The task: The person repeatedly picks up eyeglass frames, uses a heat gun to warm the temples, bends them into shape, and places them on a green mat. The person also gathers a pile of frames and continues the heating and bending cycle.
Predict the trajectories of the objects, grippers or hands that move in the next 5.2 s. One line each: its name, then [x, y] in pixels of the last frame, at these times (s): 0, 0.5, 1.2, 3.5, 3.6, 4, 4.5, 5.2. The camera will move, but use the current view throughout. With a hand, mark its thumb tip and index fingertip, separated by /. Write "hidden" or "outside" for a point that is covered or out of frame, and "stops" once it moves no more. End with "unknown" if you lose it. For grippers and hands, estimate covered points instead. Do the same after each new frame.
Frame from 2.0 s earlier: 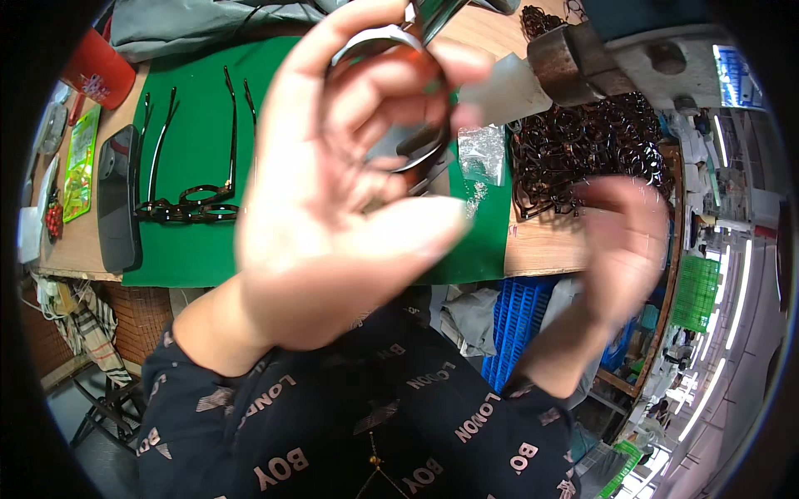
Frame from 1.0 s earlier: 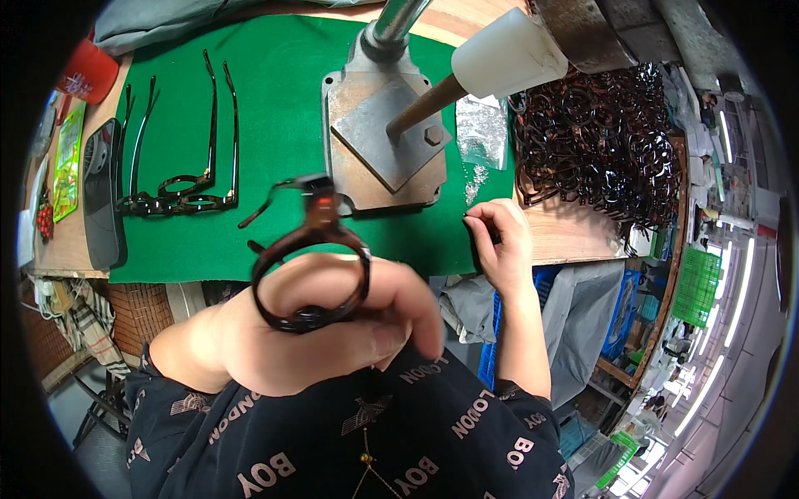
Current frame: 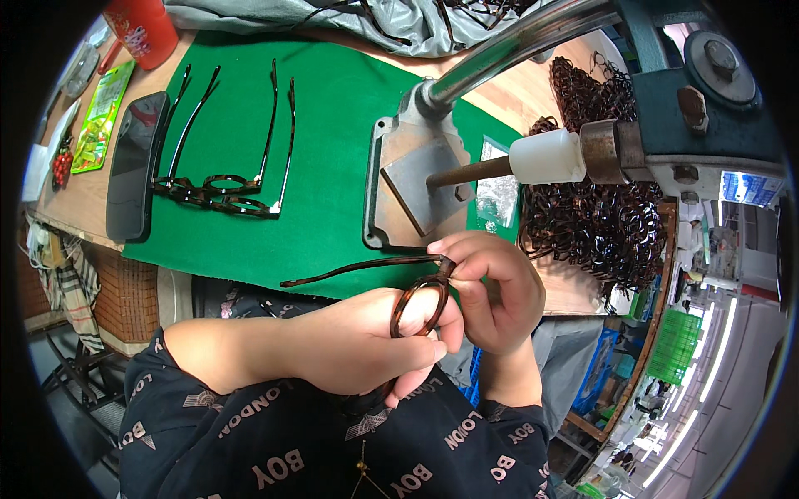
round tortoiseshell eyeglass frame: [412, 322] [412, 319] [415, 328] [552, 227] [526, 194] [292, 205] [261, 161] [261, 161]
left hand: [446, 349]/[450, 350] [446, 347]/[447, 350] [451, 356]/[458, 356] [598, 188]/[599, 257] [563, 228]/[538, 284] [312, 256]/[265, 256] outside outside
right hand: [446, 276]/[455, 268] [452, 274]/[461, 267] [464, 260]/[459, 248] unknown

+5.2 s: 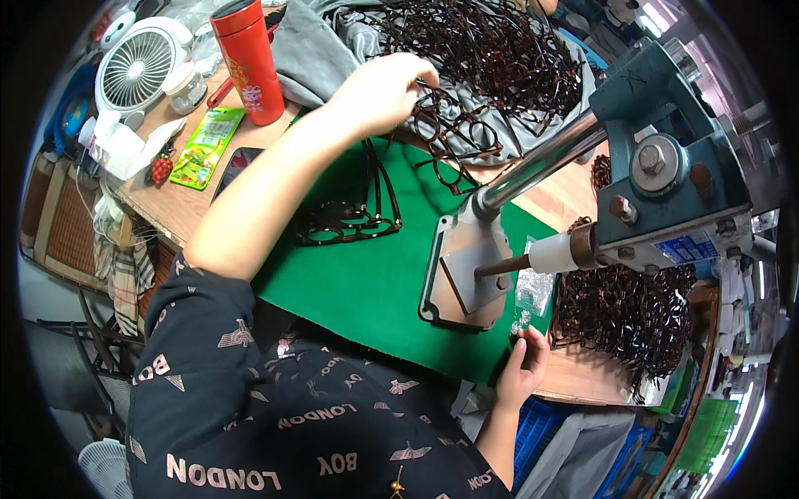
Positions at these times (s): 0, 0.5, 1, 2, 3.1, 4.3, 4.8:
round tortoiseshell eyeglass frame: [452, 122] hidden hidden [492, 276] [496, 265] [531, 185] [535, 184]
round tortoiseshell eyeglass frame: [449, 165] [433, 120] stops
left hand: [414, 88]/[429, 81] outside/[382, 4] [297, 72]/[340, 65] [473, 366]/[502, 256] [483, 357]/[509, 251] [545, 308]/[530, 182] [560, 293]/[539, 178]
right hand: [521, 342]/[529, 329] [531, 341]/[537, 332] [508, 342]/[513, 340] [495, 355]/[506, 352] [496, 349]/[503, 333] [615, 329]/[623, 316] unknown

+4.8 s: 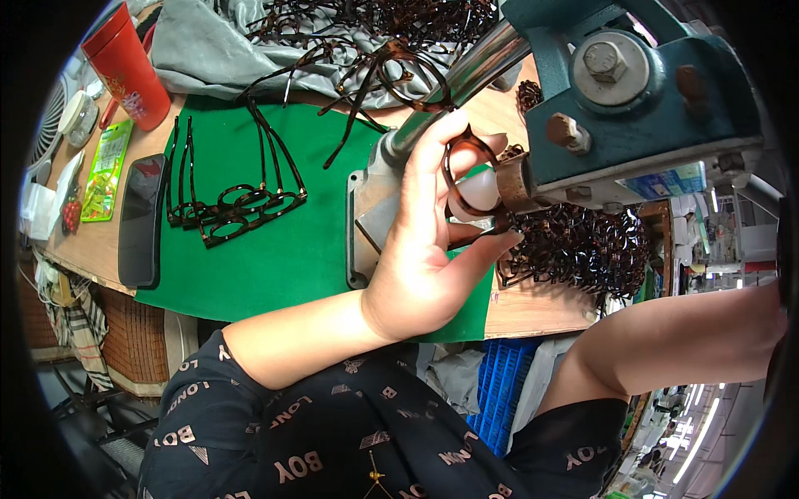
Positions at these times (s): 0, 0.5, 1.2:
round tortoiseshell eyeglass frame: [446, 119] [453, 145] [303, 310]
left hand: [498, 241]/[448, 110] [490, 232]/[437, 93] [378, 394]/[384, 381]

